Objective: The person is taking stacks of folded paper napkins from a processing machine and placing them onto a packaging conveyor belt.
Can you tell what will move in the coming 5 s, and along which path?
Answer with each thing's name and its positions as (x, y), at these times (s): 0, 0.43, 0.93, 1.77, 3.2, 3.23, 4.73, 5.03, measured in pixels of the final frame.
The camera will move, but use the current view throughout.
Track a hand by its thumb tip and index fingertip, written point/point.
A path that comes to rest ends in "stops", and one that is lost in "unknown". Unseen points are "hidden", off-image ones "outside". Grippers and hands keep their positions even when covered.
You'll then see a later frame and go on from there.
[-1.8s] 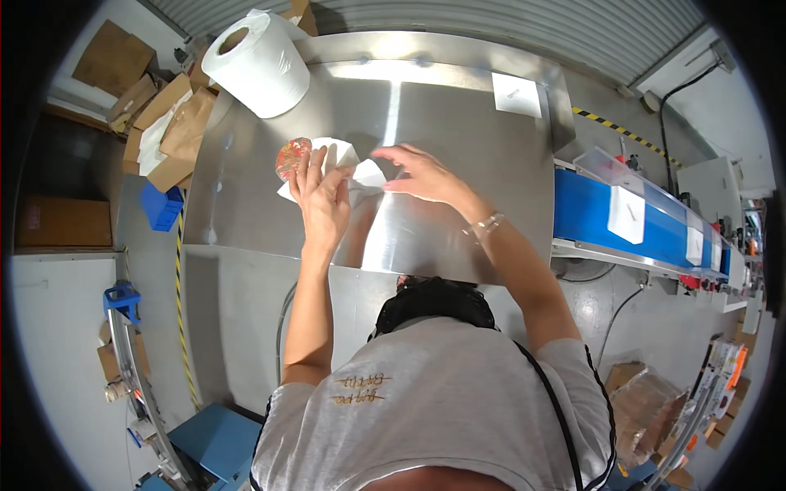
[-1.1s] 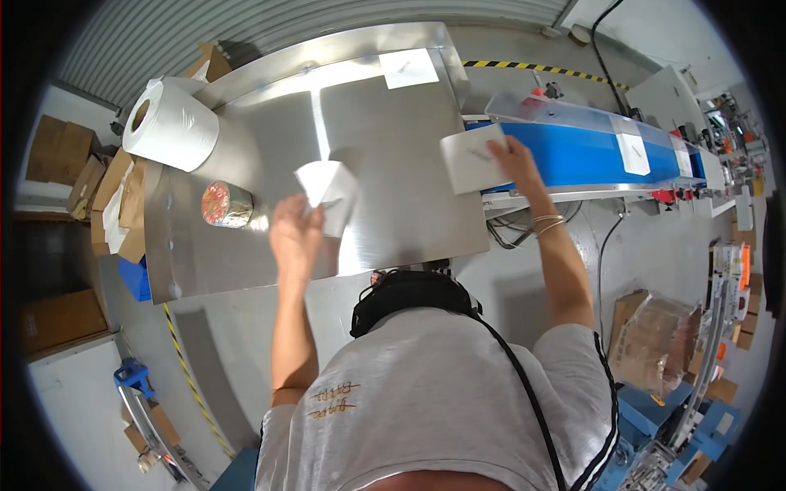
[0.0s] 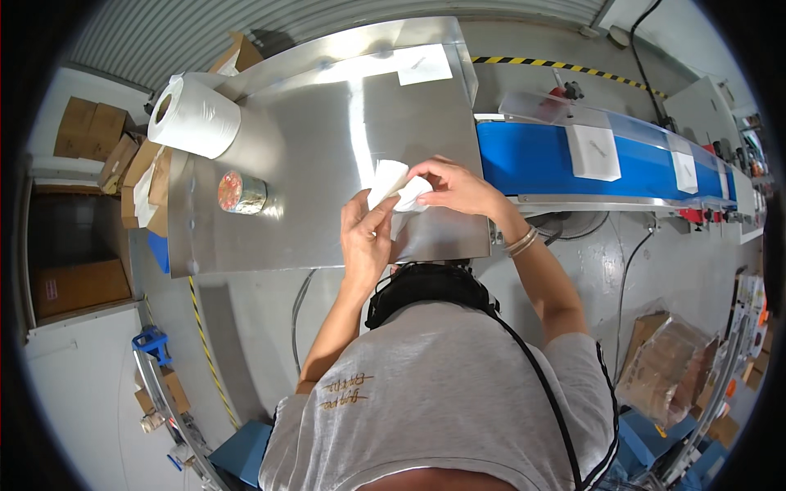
folded white napkin pack: (414, 194) (511, 154) (737, 231) (737, 231) (737, 231) (737, 231) hidden hidden
folded white napkin pack: (386, 185) (384, 190) (410, 201) (540, 183) (710, 209) (710, 209) hidden hidden
left hand: (391, 216)/(389, 195) (376, 200)/(362, 181) (386, 206)/(390, 190) (418, 201)/(415, 177) (449, 195)/(450, 191) (449, 193)/(450, 188) (491, 471)/(495, 468) (493, 478)/(495, 474)
right hand: (424, 198)/(418, 175) (522, 145)/(527, 143) (438, 216)/(436, 162) (511, 165)/(509, 167) (439, 333)/(437, 333) (439, 333)/(437, 332) (380, 415)/(378, 410) (385, 415)/(382, 410)

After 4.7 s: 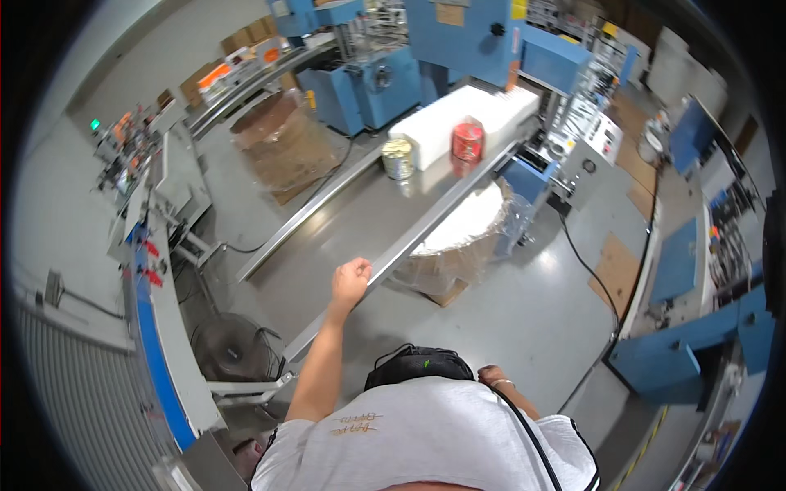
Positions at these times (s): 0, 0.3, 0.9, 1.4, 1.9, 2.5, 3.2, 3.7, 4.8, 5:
left hand: (368, 267)/(366, 265) (385, 248)/(383, 248) (397, 239)/(395, 234) (475, 159)/(464, 136) (481, 167)/(468, 145) (447, 190)/(439, 175) (379, 231)/(379, 235) (383, 234)/(384, 239) (373, 231)/(375, 236) (372, 231)/(375, 236)
right hand: (479, 371)/(478, 374) (476, 367)/(474, 372) (499, 234)/(499, 238) (485, 150)/(490, 136) (494, 147)/(496, 137) (470, 164)/(474, 156) (415, 201)/(430, 209) (417, 199)/(429, 205) stops

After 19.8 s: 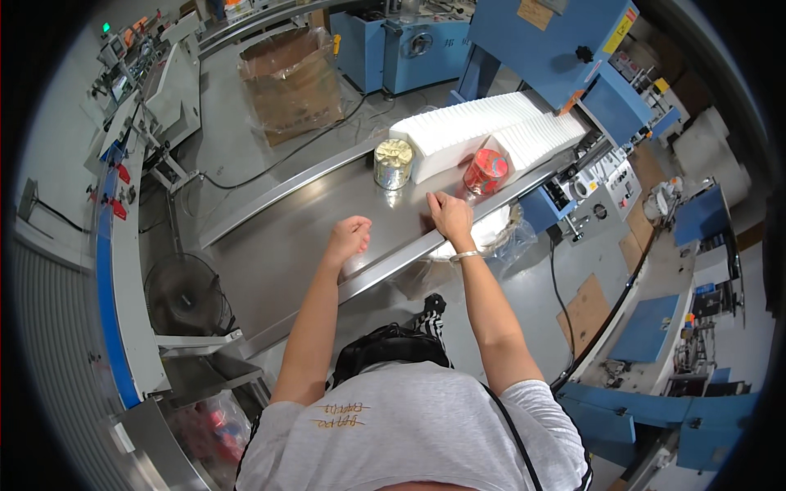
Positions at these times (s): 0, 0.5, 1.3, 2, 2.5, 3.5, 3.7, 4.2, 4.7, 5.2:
left hand: (367, 225)/(370, 225) (366, 224)/(367, 219) (353, 227)/(356, 225) (332, 232)/(338, 234) (378, 194)/(352, 180) (397, 189)/(388, 195) (372, 147)/(372, 162) (386, 140)/(374, 152) stops
right hand: (429, 195)/(436, 204) (430, 196)/(437, 206) (421, 209)/(428, 217) (417, 230)/(417, 232) (394, 162)/(391, 148) (388, 166)/(388, 151) (396, 169)/(395, 151) (507, 114)/(504, 109) (504, 103)/(506, 104) (505, 103)/(505, 104)

